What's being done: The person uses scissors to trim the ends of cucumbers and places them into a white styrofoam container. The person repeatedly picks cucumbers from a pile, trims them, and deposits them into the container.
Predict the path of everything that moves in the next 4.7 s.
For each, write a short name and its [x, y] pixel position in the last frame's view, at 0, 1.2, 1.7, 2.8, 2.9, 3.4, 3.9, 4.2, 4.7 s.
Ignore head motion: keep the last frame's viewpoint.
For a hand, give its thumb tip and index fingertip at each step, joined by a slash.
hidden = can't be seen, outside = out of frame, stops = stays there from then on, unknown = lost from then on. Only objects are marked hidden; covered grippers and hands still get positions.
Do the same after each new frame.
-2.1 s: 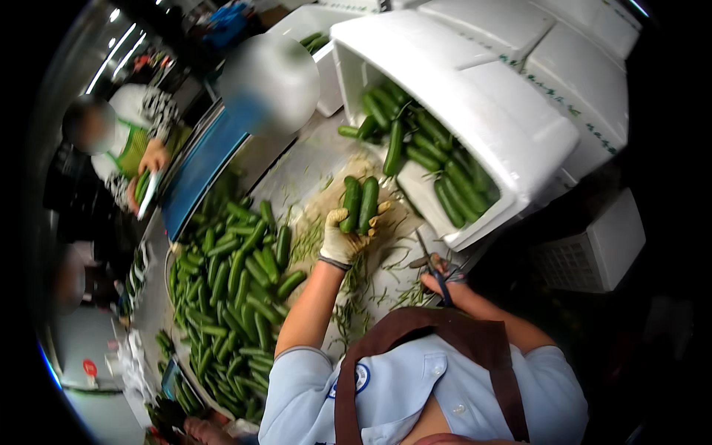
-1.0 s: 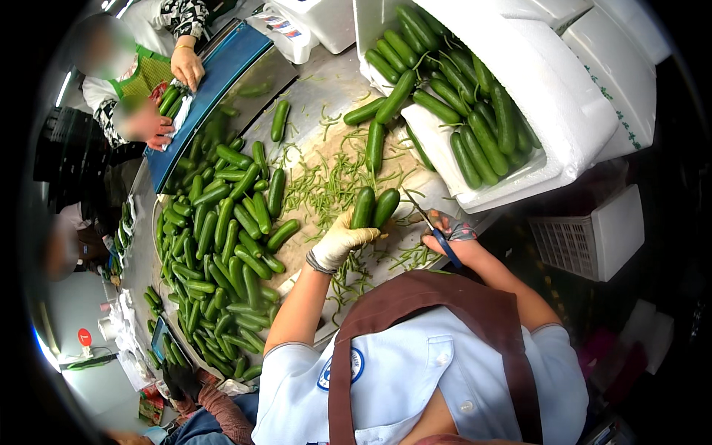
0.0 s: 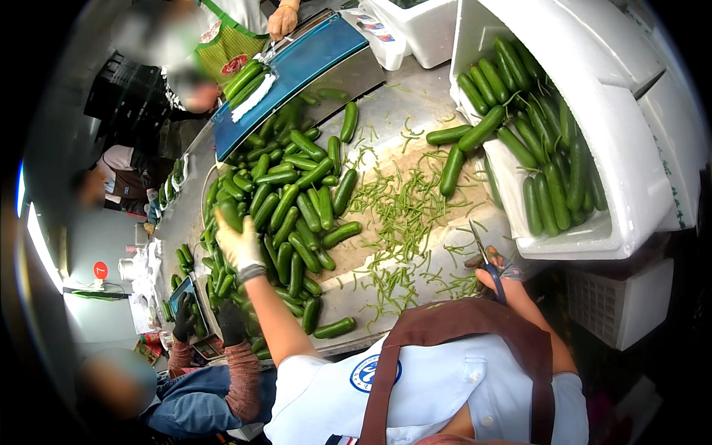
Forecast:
blue-handled scissors: [487, 264] [484, 260] [482, 252] [475, 265] [474, 264] [472, 262] [477, 263] [481, 265] [480, 273]
green cucumber: hidden [450, 160] [445, 196] hidden hidden hidden hidden hidden hidden
pair of green cucumbers: [467, 131] [467, 131] [467, 131] [467, 131] [477, 122] [449, 137] [425, 182] [432, 226] [432, 245]
left hand: [247, 221]/[220, 211] [458, 167]/[460, 136] [430, 191]/[435, 182] [462, 150]/[456, 127] [484, 138]/[480, 108] [449, 147]/[455, 125] [433, 163]/[448, 165] [454, 232]/[459, 219] [453, 254]/[452, 247]
right hand: [474, 276]/[484, 255] [475, 266]/[481, 255] [470, 255]/[476, 248] [467, 271]/[471, 257] [466, 273]/[472, 260] [462, 272]/[469, 265] [466, 274]/[472, 263] [470, 275]/[475, 265] [472, 285]/[477, 277]

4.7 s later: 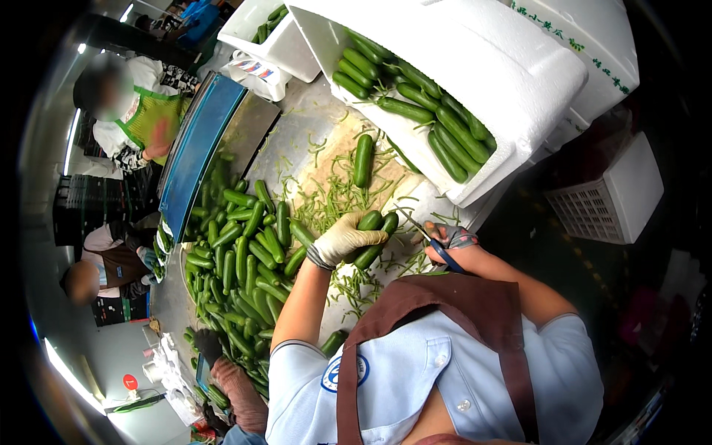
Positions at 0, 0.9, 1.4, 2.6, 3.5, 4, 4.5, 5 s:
blue-handled scissors: [431, 240] [420, 240] [422, 241] [420, 222] [459, 234] [459, 239] [451, 239] [451, 241]
pair of green cucumbers: [373, 236] [340, 247] hidden hidden hidden hidden hidden hidden
green cucumber: [364, 160] [364, 160] [364, 160] [367, 205] hidden hidden hidden hidden
bunch of three cucumbers: hidden hidden hidden hidden [461, 155] [451, 174] [450, 172] [394, 172]
left hand: [386, 236]/[386, 230] [357, 252]/[347, 240] [331, 183]/[318, 165] [349, 209]/[357, 203] [443, 161]/[463, 112] [437, 171]/[445, 151] [430, 184]/[456, 149] [405, 195]/[388, 150]
right hand: [426, 255]/[430, 246] [420, 254]/[417, 234] [420, 252]/[420, 246] [410, 229]/[415, 227] [449, 251]/[449, 234] [445, 252]/[449, 243] stops

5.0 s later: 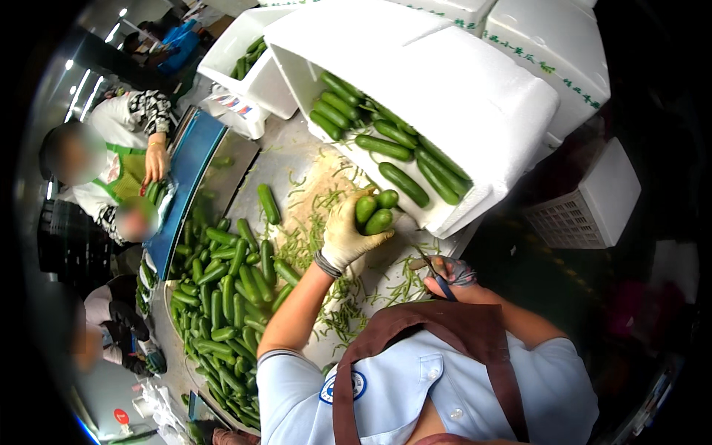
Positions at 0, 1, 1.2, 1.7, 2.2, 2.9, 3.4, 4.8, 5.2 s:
blue-handled scissors: [434, 273] [394, 244] [392, 245] [385, 248] [388, 257] [407, 263] [409, 267] [411, 263] [394, 252]
bunch of three cucumbers: [376, 211] [345, 245] [343, 245] [349, 244] [345, 240] [202, 220] hidden hidden hidden
pair of green cucumbers: [268, 204] [268, 204] [268, 204] [268, 204] [268, 204] [268, 204] [362, 192] [336, 250] [340, 248]
left hand: [387, 232]/[369, 190] [304, 243]/[343, 224] [303, 242]/[341, 224] [314, 238]/[353, 225] [308, 237]/[341, 222] [221, 234]/[205, 214] [356, 202]/[356, 186] [333, 240]/[346, 221] [326, 233]/[337, 227]
right hand: [425, 282]/[430, 273] [401, 249]/[396, 232] [404, 249]/[397, 236] [403, 257]/[390, 240] [400, 267]/[392, 240] [401, 277]/[409, 269] [406, 281]/[412, 275] [409, 272]/[410, 256] [408, 258]/[402, 244]

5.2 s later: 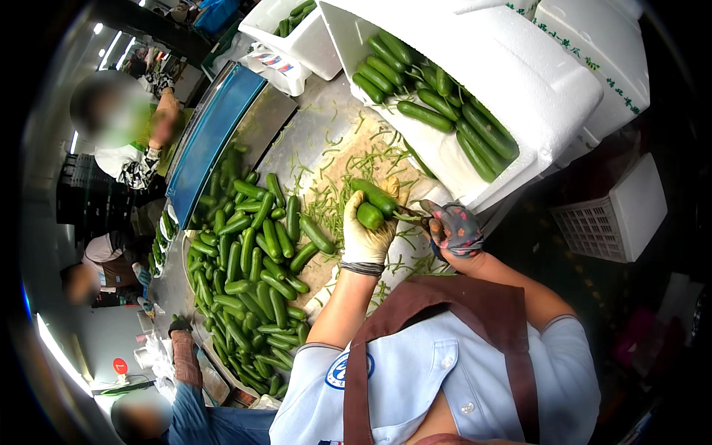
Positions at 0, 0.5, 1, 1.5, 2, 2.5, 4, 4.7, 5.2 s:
blue-handled scissors: [423, 221] [437, 233] [457, 242] [460, 248] [447, 243] [421, 209] [444, 241] [466, 243] [468, 249]
pair of green cucumbers: [372, 205] [272, 227] hidden hidden hidden hidden hidden hidden hidden
bunch of three cucumbers: [477, 152] [477, 152] [477, 152] [484, 159] [389, 159] [348, 186] [201, 259] hidden hidden
green cucumber: hidden hidden hidden hidden [430, 146] [430, 146] [430, 146] [428, 198] hidden
left hand: [357, 192]/[369, 188] [253, 224]/[270, 207] [469, 161]/[470, 108] [464, 143]/[487, 114] [414, 172]/[380, 131] [307, 187]/[347, 166] [179, 280]/[191, 256] [421, 201]/[436, 181] [462, 165]/[494, 125]
right hand: [436, 229]/[433, 214] [427, 240]/[435, 230] [447, 254]/[449, 237] [449, 254]/[453, 236] [440, 253]/[446, 234] [426, 221]/[426, 203] [435, 243]/[443, 240] [454, 254]/[458, 239] [455, 261]/[460, 242]

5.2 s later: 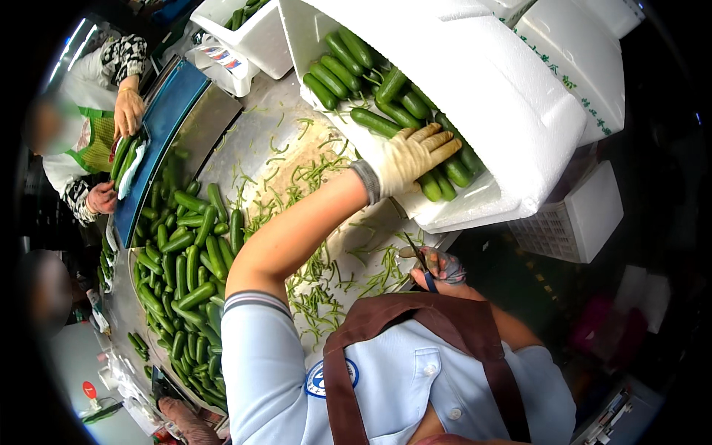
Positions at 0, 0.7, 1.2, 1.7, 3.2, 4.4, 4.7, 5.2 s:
blue-handled scissors: [423, 264] [421, 263] [409, 261] [399, 260] [390, 238] [393, 242] [383, 233] [375, 232]
bunch of three cucumbers: [436, 181] [437, 194] [424, 192] [338, 199] [318, 229] [302, 230] [321, 248] [342, 259]
left hand: [419, 179]/[458, 140] [426, 175]/[434, 159] [403, 193]/[410, 178] [357, 218]/[340, 177] [285, 218]/[317, 208] [280, 224]/[300, 207] [353, 263]/[324, 221] [355, 264]/[340, 230]
right hand: [410, 277]/[414, 257] [410, 276]/[415, 256] [404, 273]/[410, 258] [397, 274]/[402, 254] [387, 247]/[389, 236] [386, 250]/[393, 238] [369, 254]/[378, 228] [367, 255]/[359, 234]

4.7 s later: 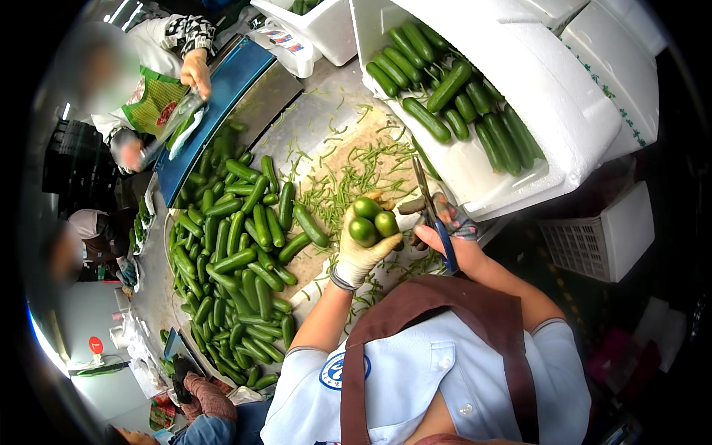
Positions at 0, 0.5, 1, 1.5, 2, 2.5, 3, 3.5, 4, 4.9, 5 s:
blue-handled scissors: [432, 215] [425, 212] [424, 215] [426, 215] [424, 216] [426, 218] [427, 216] [430, 223] [437, 238] [445, 237] [446, 234]
bunch of three cucumbers: [372, 221] [390, 235] [392, 237] [392, 238] [394, 238] [395, 240] [394, 240] [217, 262] hidden hidden hidden
pair of green cucumbers: hidden hidden hidden hidden hidden hidden hidden hidden [429, 109] [419, 128] [398, 151]
left hand: [401, 239]/[378, 197] [401, 242]/[393, 206] [400, 243]/[392, 208] [400, 245]/[393, 209] [402, 245]/[395, 210] [398, 248]/[395, 208] [402, 249]/[398, 212] [195, 269]/[208, 251] [400, 148]/[417, 124] [432, 140]/[430, 113] [412, 164]/[410, 136]
right hand: [417, 233]/[427, 210] [416, 231]/[409, 213] [413, 237]/[409, 220] [418, 235]/[411, 221] [417, 240]/[412, 223] [421, 240]/[412, 211] [421, 239]/[417, 227] [420, 244]/[410, 227] [426, 251]/[433, 237] [437, 247]/[442, 238] [437, 237]/[444, 225]

